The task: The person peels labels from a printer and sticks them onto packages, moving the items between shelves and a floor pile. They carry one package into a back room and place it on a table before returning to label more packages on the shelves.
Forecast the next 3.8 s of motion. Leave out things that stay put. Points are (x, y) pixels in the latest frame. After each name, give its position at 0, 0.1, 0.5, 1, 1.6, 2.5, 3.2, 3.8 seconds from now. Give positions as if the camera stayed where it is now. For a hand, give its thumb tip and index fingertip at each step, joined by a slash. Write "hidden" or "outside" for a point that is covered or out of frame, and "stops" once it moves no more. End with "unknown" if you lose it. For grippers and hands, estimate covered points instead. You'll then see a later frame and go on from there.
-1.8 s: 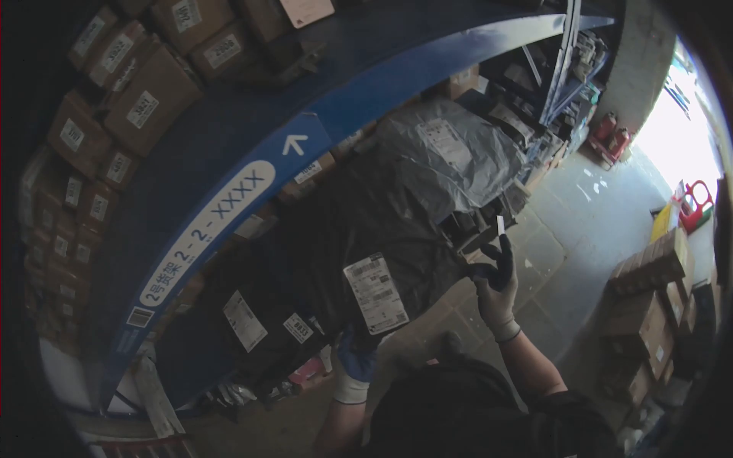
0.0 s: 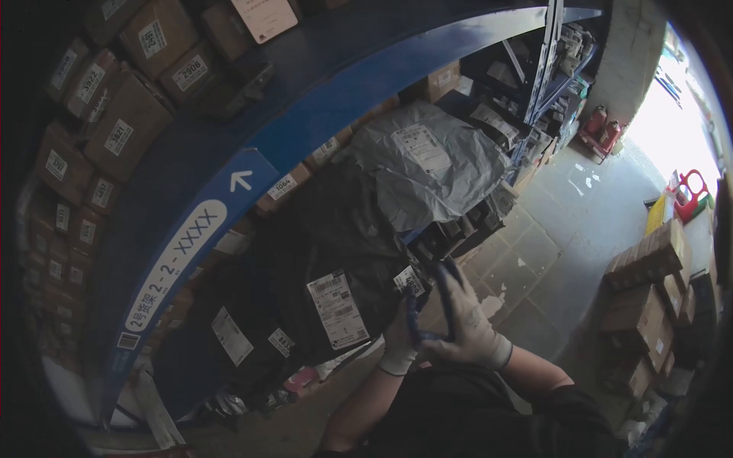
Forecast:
white label 2733: hidden hidden hidden (470, 303) (469, 289) (503, 154) (496, 164) (495, 166)
white label starting with 39: hidden hidden hidden hidden hidden (503, 189) (494, 229) hidden
left hand: (396, 299)/(406, 284) (416, 303)/(411, 280) (431, 314)/(433, 297) (471, 312)/(459, 283) (470, 291)/(474, 273) (490, 196)/(499, 196) (487, 217)/(476, 208) (493, 190)/(488, 180)
right hand: (417, 341)/(440, 264) (401, 343)/(411, 272) (441, 307)/(451, 258) (480, 303)/(483, 270) (482, 278)/(479, 271) (543, 169)/(518, 151) (528, 186)/(518, 179) (521, 180)/(505, 140)

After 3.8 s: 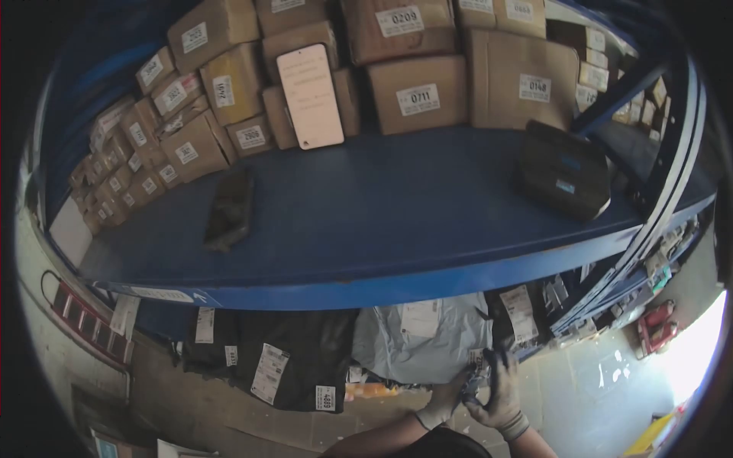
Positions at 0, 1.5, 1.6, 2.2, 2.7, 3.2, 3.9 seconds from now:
white label starting with 39: hidden (482, 399) (484, 401) (492, 407) (488, 407) (547, 327) (538, 328)
left hand: (468, 374)/(473, 361) (483, 410)/(487, 380) (489, 414)/(489, 380) (487, 415)/(494, 387) (487, 418)/(497, 390) (489, 411)/(505, 397) (505, 362)/(523, 346)
right hand: (467, 399)/(492, 352) (493, 408)/(497, 396) (494, 408)/(497, 398) (494, 416)/(494, 401) (498, 414)/(498, 409) (550, 341)/(559, 337) (534, 340)/(541, 337)

